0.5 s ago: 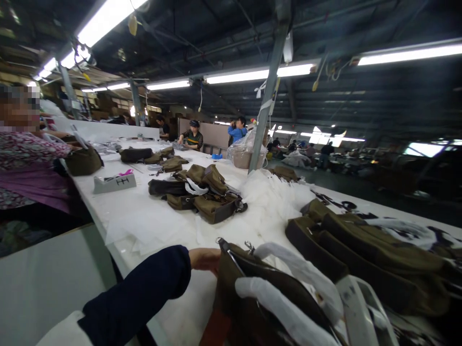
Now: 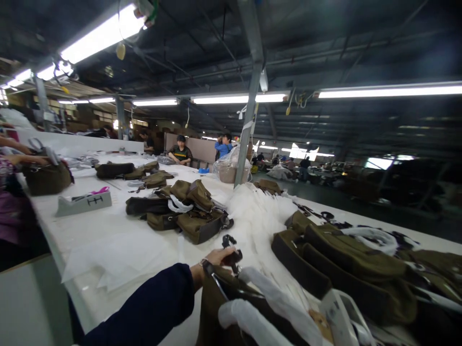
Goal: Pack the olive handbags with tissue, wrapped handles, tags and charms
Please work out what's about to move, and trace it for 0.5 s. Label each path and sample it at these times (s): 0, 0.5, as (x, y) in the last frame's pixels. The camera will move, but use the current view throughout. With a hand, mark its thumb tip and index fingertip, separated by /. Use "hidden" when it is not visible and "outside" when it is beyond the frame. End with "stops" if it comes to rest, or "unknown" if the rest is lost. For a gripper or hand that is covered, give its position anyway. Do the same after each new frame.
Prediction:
olive handbag: (249, 312) outside
coiled dark brown strap: (231, 258) (227, 237)
left hand: (236, 248)/(238, 255) (228, 254)/(233, 252)

